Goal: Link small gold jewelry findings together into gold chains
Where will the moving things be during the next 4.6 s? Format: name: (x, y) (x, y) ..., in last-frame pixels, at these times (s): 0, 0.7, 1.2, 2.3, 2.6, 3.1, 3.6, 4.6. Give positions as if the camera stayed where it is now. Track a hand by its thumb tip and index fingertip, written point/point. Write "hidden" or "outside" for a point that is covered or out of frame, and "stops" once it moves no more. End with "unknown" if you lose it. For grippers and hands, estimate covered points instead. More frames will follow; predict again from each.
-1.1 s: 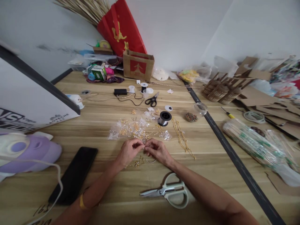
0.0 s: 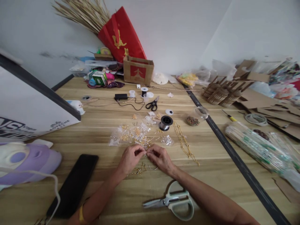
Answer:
small gold chain piece: (146, 153) (146, 151) (150, 149) (151, 147) (151, 146) (151, 147) (151, 146) (148, 149)
left hand: (145, 152)/(145, 154) (140, 147)/(140, 149) (139, 146)/(141, 147) (143, 152)/(143, 154) (145, 156)/(144, 157) (143, 153)/(144, 155) (146, 155)/(146, 156) (142, 150)/(144, 150)
right hand: (147, 153)/(147, 155) (147, 152)/(149, 154) (150, 148)/(151, 150) (151, 146)/(153, 148) (151, 146)/(153, 148) (151, 146)/(153, 148) (151, 146)/(152, 147) (149, 148)/(150, 150)

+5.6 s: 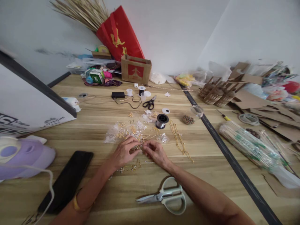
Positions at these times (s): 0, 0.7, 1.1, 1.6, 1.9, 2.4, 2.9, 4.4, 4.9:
left hand: (140, 148)/(142, 146) (141, 148)/(141, 152) (140, 147)/(141, 150) (136, 144)/(136, 146) (134, 148)/(135, 151) (135, 148)/(134, 151) (137, 147)/(137, 149) (132, 141)/(134, 143) (132, 142)/(133, 143)

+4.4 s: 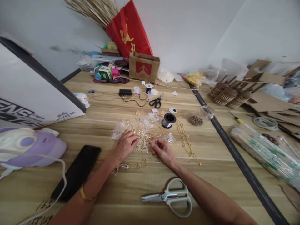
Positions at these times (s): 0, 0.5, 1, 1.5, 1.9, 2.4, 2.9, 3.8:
left hand: (138, 139)/(140, 140) (138, 140)/(139, 141) (138, 137)/(140, 137) (147, 128)/(147, 129) (150, 127)/(149, 127) (143, 125)/(147, 121) (142, 123)/(147, 120) (145, 124)/(146, 121)

